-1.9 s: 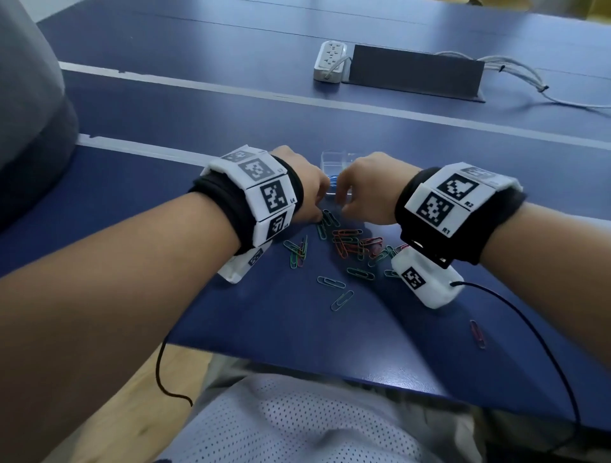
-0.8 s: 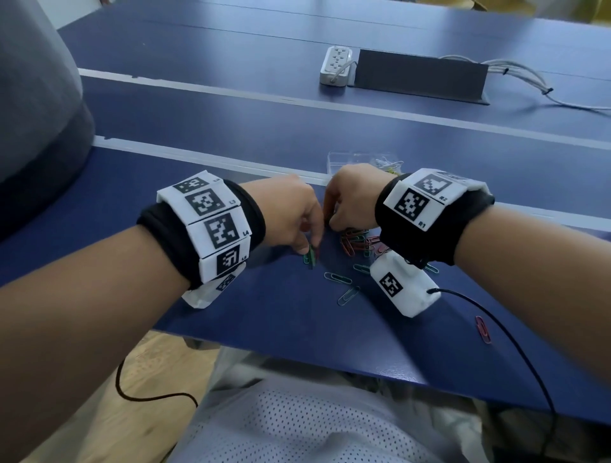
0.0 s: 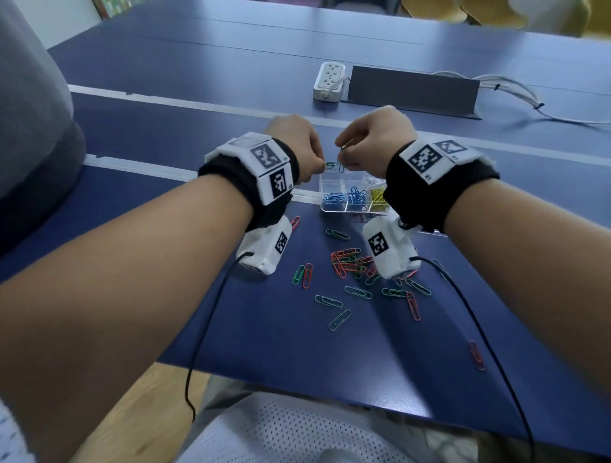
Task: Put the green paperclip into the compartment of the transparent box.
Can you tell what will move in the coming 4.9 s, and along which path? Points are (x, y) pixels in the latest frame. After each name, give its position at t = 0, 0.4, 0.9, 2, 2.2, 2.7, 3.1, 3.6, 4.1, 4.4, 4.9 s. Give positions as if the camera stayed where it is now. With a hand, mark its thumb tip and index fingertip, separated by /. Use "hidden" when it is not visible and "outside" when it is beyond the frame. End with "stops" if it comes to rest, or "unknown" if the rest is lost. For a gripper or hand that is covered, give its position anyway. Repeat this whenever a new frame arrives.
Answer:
red paperclip: hidden hidden hidden hidden hidden (333, 250) (317, 242) stops
green paperclip: (440, 270) (440, 270) (440, 270) (440, 270) (440, 270) (440, 270) (440, 270) (440, 270) (442, 278) (409, 231) (358, 160)
green paperclip: (329, 165) (331, 185) (331, 185) hidden hidden hidden hidden hidden hidden hidden hidden
green paperclip: (341, 165) (334, 183) (334, 183) hidden hidden hidden hidden hidden hidden hidden hidden
left hand: (324, 162)/(322, 169) (324, 164)/(326, 169) (312, 238)/(295, 241) (342, 229)/(339, 237) (354, 253)/(345, 246) (331, 252)/(330, 243) (321, 245)/(314, 240) (321, 245)/(310, 245) (324, 246)/(317, 248) (323, 232)/(319, 235) (330, 159)/(340, 158)
right hand: (341, 159)/(332, 151) (350, 155)/(339, 154) (350, 225)/(341, 234) (357, 241)/(353, 244) (352, 249)/(350, 243) (354, 244)/(355, 243) (356, 247)/(357, 244) (383, 236)/(372, 237) (436, 272)/(440, 270) (434, 258)/(419, 259) (359, 175)/(355, 165)

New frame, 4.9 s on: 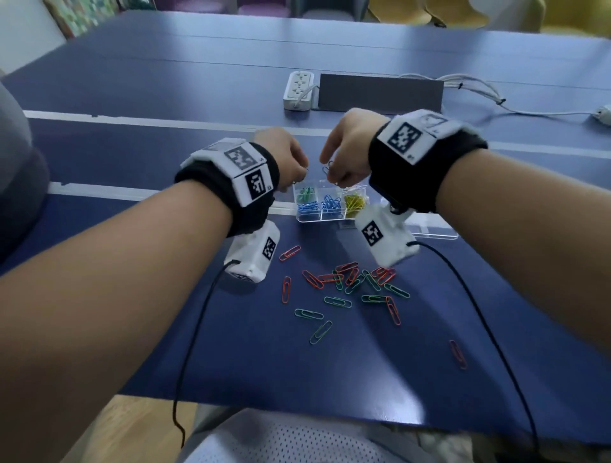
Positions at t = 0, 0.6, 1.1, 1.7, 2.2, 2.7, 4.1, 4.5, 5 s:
left hand: (302, 170)/(312, 168) (296, 167)/(302, 148) (293, 194)/(282, 195) (282, 203)/(271, 201) (314, 181)/(305, 185) (346, 282)/(352, 277) (318, 277)/(326, 276) (326, 278)/(328, 278) (313, 274)/(331, 273)
right hand: (331, 184)/(327, 174) (312, 177)/(305, 161) (338, 186)/(327, 190) (362, 281)/(354, 276) (391, 254)/(377, 267) (392, 288)/(379, 286) (374, 278)/(355, 290) (346, 299)/(348, 295) (346, 293)/(348, 294)

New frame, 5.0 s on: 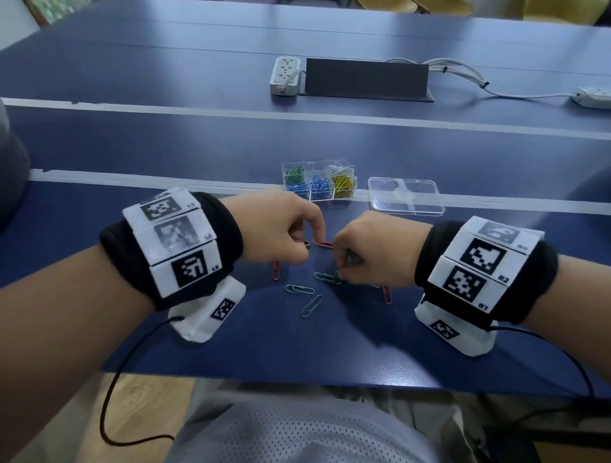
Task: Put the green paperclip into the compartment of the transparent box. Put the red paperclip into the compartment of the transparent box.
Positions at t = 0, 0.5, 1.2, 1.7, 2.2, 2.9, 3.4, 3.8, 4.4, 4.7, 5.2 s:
left hand: (303, 248)/(320, 248) (281, 184)/(289, 179) (274, 167)/(284, 164) (271, 164)/(290, 165) (309, 284)/(305, 276) (307, 286)/(303, 294) (309, 287)/(313, 290) (296, 281)/(313, 291) (290, 157)/(299, 151) (293, 156)/(295, 150) (275, 155)/(288, 129)
right hand: (336, 267)/(338, 270) (315, 203)/(315, 215) (293, 150)/(293, 153) (293, 146)/(285, 139) (350, 271)/(345, 275) (321, 267)/(330, 270) (331, 267)/(330, 266) (332, 243)/(315, 245) (296, 149)/(296, 152) (294, 146)/(298, 151) (284, 153)/(286, 150)

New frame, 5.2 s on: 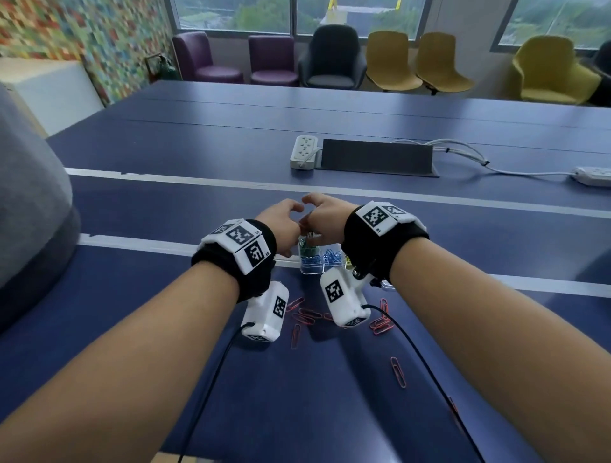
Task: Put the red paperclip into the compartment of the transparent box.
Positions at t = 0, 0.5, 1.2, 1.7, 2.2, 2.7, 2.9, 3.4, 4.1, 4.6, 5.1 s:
left hand: (292, 232)/(305, 207) (289, 237)/(303, 207) (279, 283)/(272, 280) (278, 285)/(272, 284) (284, 308)/(277, 309) (284, 307)/(287, 319) (294, 343)/(285, 332) (292, 349)/(295, 335) (301, 290)/(318, 291) (318, 246)/(326, 241) (319, 228)/(326, 229)
right hand: (300, 230)/(302, 224) (317, 248)/(300, 209) (299, 278)/(282, 286) (300, 309)/(282, 312) (310, 327)/(297, 326) (309, 313)/(297, 313) (305, 327)/(294, 331) (308, 334)/(295, 343) (340, 346)/(328, 348) (347, 239)/(341, 233) (333, 221)/(333, 222)

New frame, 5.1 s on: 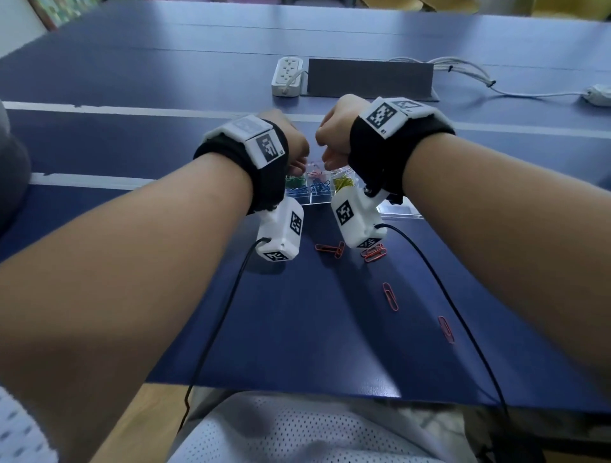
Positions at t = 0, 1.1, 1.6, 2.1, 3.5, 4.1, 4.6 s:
red paperclip: (446, 329) (446, 329) (446, 329) (446, 329) (446, 329) (454, 329) (461, 329)
left hand: (305, 152)/(311, 152) (329, 246)/(340, 235) (323, 220)/(336, 229) (347, 252)/(345, 239) (311, 135)/(322, 137) (382, 260)/(384, 247) (392, 253)/(403, 262)
right hand: (320, 144)/(320, 147) (379, 236)/(363, 243) (374, 231)/(348, 241) (364, 256)/(353, 258) (333, 137)/(321, 132) (418, 309)/(421, 300) (449, 300)/(441, 292)

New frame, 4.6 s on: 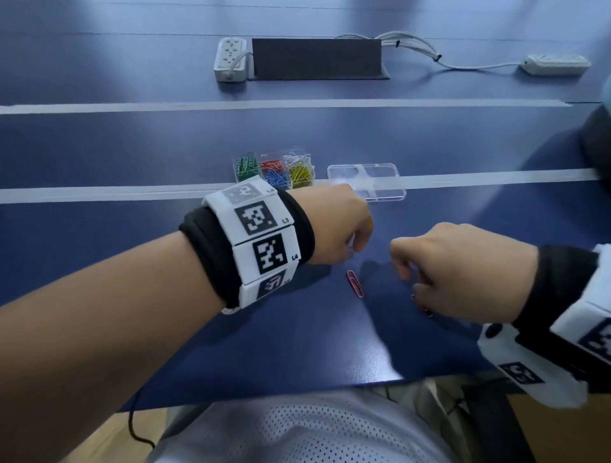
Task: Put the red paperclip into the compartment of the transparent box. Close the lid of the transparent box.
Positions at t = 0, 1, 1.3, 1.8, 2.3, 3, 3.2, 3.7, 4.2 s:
transparent box lid: (367, 182) (367, 182) (367, 182) (367, 182) (367, 182) (327, 129) (267, 145) (259, 155) (262, 155)
left hand: (353, 240)/(365, 247) (344, 239)/(352, 246) (287, 157)/(301, 159) (268, 143)/(275, 136) (251, 199)/(233, 147) (251, 201)/(240, 155) (249, 201)/(231, 146) (253, 199)/(237, 153) (253, 198)/(237, 156)
right hand: (410, 280)/(401, 273) (397, 320)/(402, 318) (363, 230)/(368, 232) (276, 137)/(279, 135) (304, 129)/(308, 130) (348, 167)/(340, 126) (293, 181)/(284, 136) (286, 183)/(273, 144) (286, 187)/(275, 148)

